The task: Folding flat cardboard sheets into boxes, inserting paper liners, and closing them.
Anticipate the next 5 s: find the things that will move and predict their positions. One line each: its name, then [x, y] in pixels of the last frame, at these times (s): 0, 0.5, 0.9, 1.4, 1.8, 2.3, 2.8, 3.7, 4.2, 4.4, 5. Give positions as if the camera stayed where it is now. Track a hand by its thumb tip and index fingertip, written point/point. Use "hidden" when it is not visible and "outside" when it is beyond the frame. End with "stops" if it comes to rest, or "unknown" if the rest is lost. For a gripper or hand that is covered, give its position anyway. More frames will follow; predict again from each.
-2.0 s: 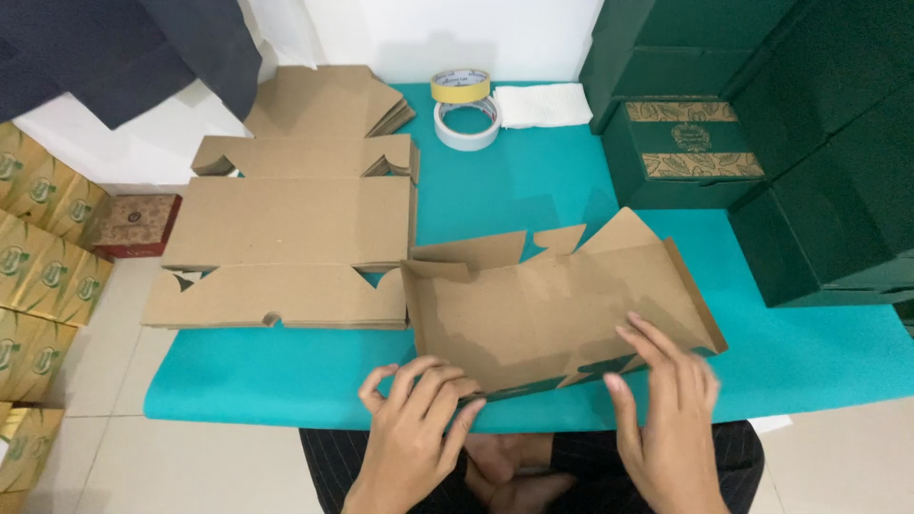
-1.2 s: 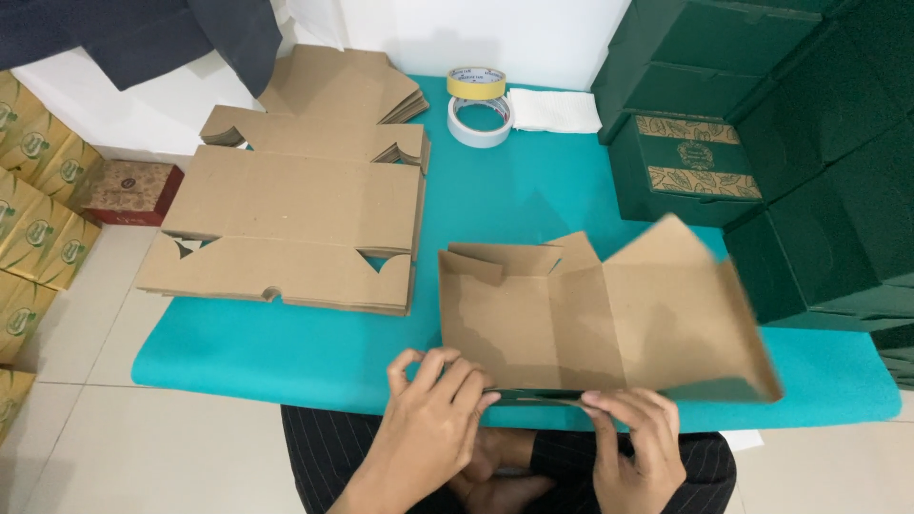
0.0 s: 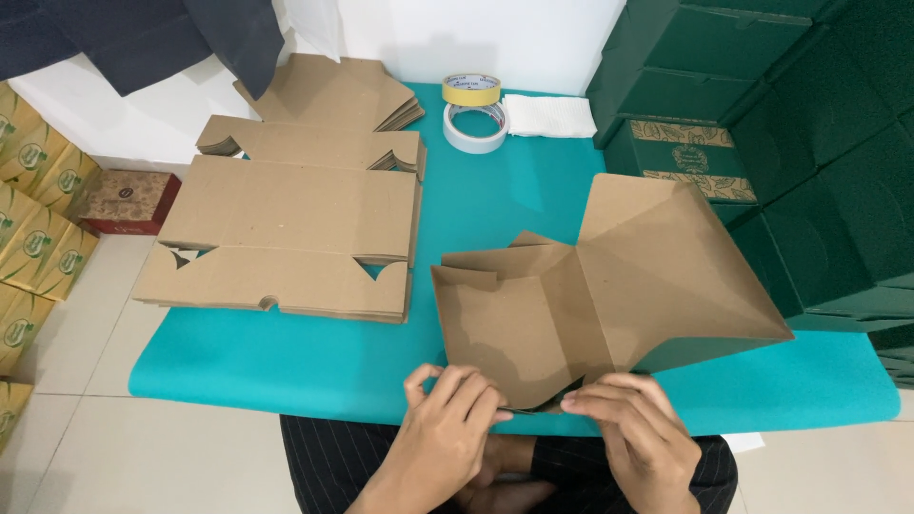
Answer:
green cardboard box with leaf-patterned lid: [593, 304] [589, 302] [591, 302] [589, 295] [594, 298] [600, 303] [591, 300] [587, 300] [558, 292] [548, 295] [550, 297]
left hand: [510, 405]/[493, 413] [510, 403]/[499, 414] [513, 402]/[501, 411] [497, 401]/[532, 403] [498, 404]/[531, 415] [500, 402]/[535, 416] [496, 400]/[530, 419] [523, 407]/[527, 397] [437, 424]/[454, 397] [436, 404]/[447, 384] [562, 414]/[559, 404]
right hand: [594, 404]/[569, 406] [603, 396]/[571, 402] [601, 400]/[567, 397] [594, 381]/[576, 378] [591, 389]/[572, 386] [589, 396]/[573, 392] [594, 407]/[570, 406] [587, 417]/[602, 368] [587, 384]/[583, 368] [633, 338]/[604, 336] [601, 422]/[612, 395]

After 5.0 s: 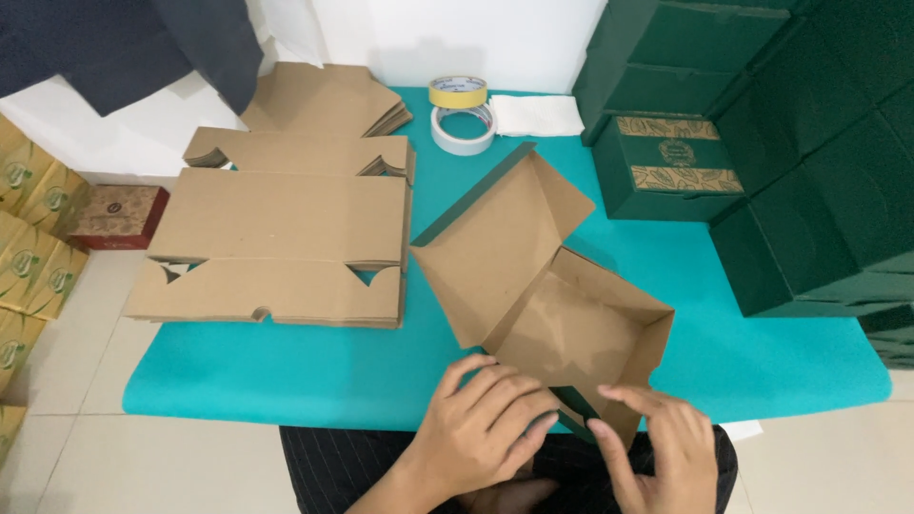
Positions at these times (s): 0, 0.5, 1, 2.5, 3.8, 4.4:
green cardboard box with leaf-patterned lid: [540, 297] [548, 291] [518, 280] [525, 279] [514, 276] [514, 285]
left hand: [555, 414]/[551, 404] [543, 395]/[519, 356] [526, 371]/[496, 379] [533, 367]/[520, 374] [494, 412]/[496, 397] [484, 379]/[485, 378]
right hand: [595, 419]/[606, 391] [615, 406]/[608, 396] [622, 376]/[611, 355] [610, 383]/[604, 378] [586, 381]/[573, 369] [564, 409]/[546, 402]

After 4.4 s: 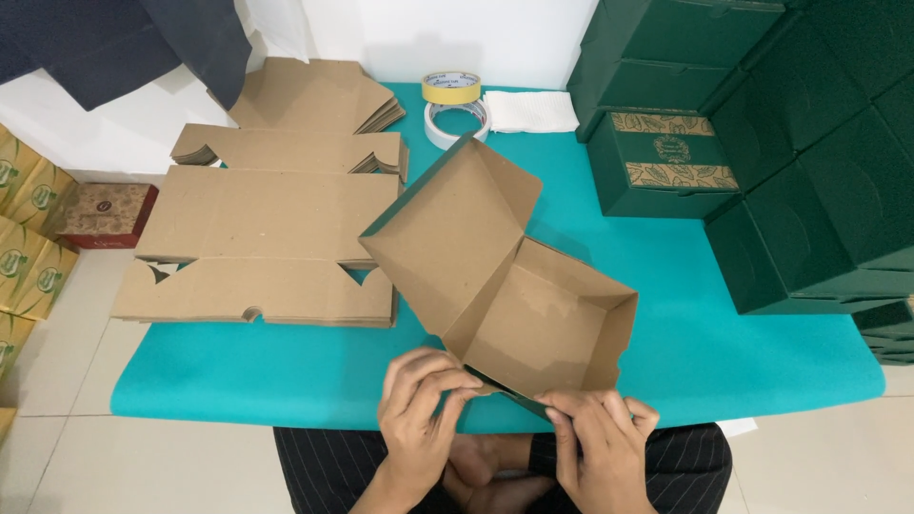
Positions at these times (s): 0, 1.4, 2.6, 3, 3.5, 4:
green cardboard box with leaf-patterned lid: [507, 283] [529, 299] hidden hidden hidden hidden
white paper liner: [530, 111] [530, 111] [530, 99] [526, 93] [527, 95] [525, 63]
left hand: [476, 378]/[477, 377] [527, 437]/[514, 370] unknown
right hand: [557, 408]/[539, 401] [637, 367]/[617, 335] [515, 106]/[510, 105] [497, 115]/[508, 104] [509, 120]/[510, 117] [526, 73]/[531, 71]

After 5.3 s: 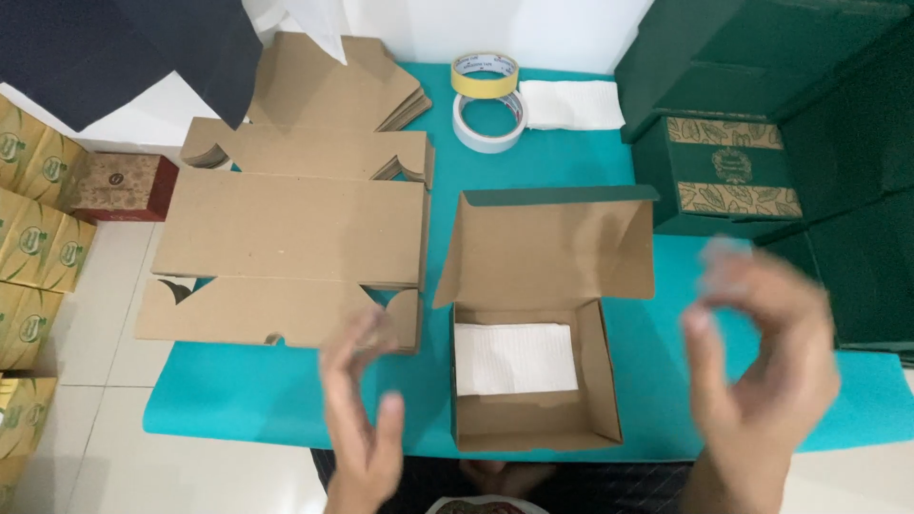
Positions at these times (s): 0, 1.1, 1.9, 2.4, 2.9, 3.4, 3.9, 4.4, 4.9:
green cardboard box with leaf-patterned lid: [540, 317] [553, 370] [541, 366] [541, 371] stops
left hand: [396, 397]/[376, 320] [444, 344]/[448, 319] [445, 411]/[459, 389] [443, 419]/[459, 396] [460, 456]/[466, 397] [467, 450]/[470, 407] [481, 452]/[474, 410] [482, 464]/[473, 426] [479, 459]/[477, 432]
right hand: [684, 309]/[693, 291] [706, 372]/[707, 307] [661, 416]/[630, 394] [645, 419]/[617, 393] [642, 462]/[615, 391] [606, 449]/[597, 401] [610, 449]/[597, 401] [613, 450]/[594, 405] [609, 452]/[589, 409]

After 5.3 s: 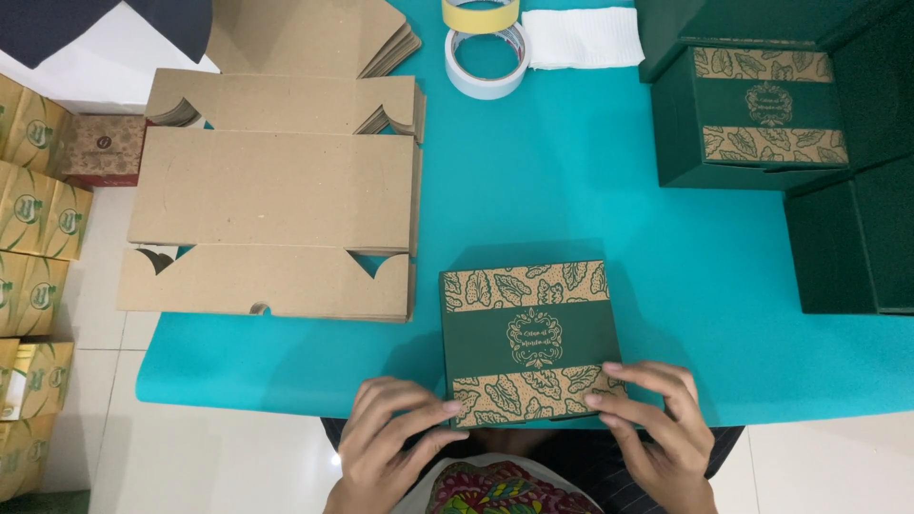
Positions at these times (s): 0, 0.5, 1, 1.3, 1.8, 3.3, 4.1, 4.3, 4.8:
green cardboard box with leaf-patterned lid: [531, 341] [530, 342] [528, 340] [523, 341] [529, 340] [797, 76] [787, 70] stops
left hand: [465, 431]/[454, 404] [455, 432]/[445, 415] [464, 428]/[467, 393] [485, 342]/[475, 259] [471, 439]/[404, 301] [772, 149]/[744, 58] [749, 239]/[767, 144] [628, 354]/[684, 312] [412, 380]/[435, 349]
right hand: [607, 409]/[593, 395] [605, 409]/[590, 397] [611, 412]/[591, 382] [564, 344]/[574, 260] [599, 429]/[637, 297] [776, 208]/[863, 155] [749, 217]/[759, 185] [710, 216]/[707, 207] [403, 311]/[386, 271]

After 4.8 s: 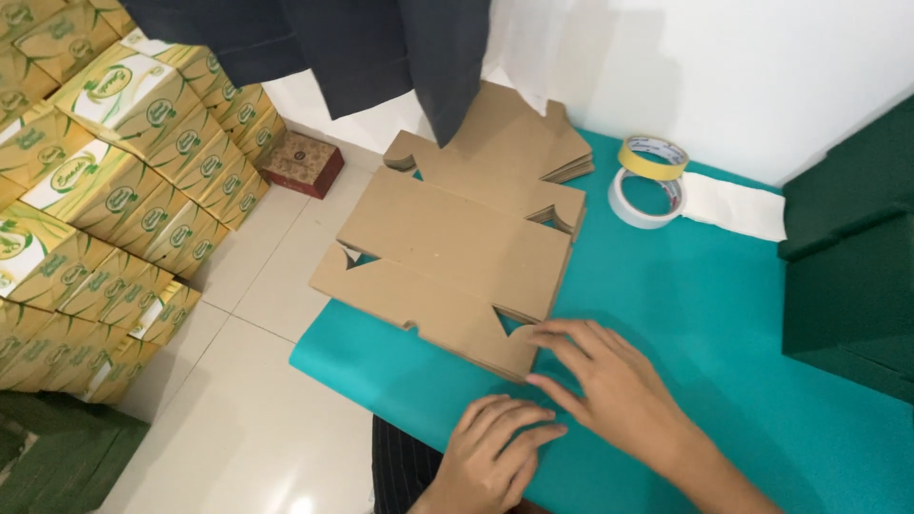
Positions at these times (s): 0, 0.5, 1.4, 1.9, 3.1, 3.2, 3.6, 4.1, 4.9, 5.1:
flat die-cut cardboard sheet: [460, 240] [450, 239] [496, 274] [599, 396] [638, 393] [633, 393] [635, 393] [642, 398] [657, 413] [686, 398]
left hand: [542, 442]/[563, 424] [438, 371]/[450, 350] [446, 364]/[464, 324] outside/[571, 484] outside/[603, 456] outside/[596, 452] outside/[550, 422] outside/[686, 484] outside/[613, 475] [722, 465]/[703, 389]
right hand: [535, 380]/[531, 341] [511, 385]/[514, 325] [577, 442]/[581, 386] outside outside/[633, 471] outside/[597, 469] outside/[698, 495] outside outside [781, 502]/[790, 503]

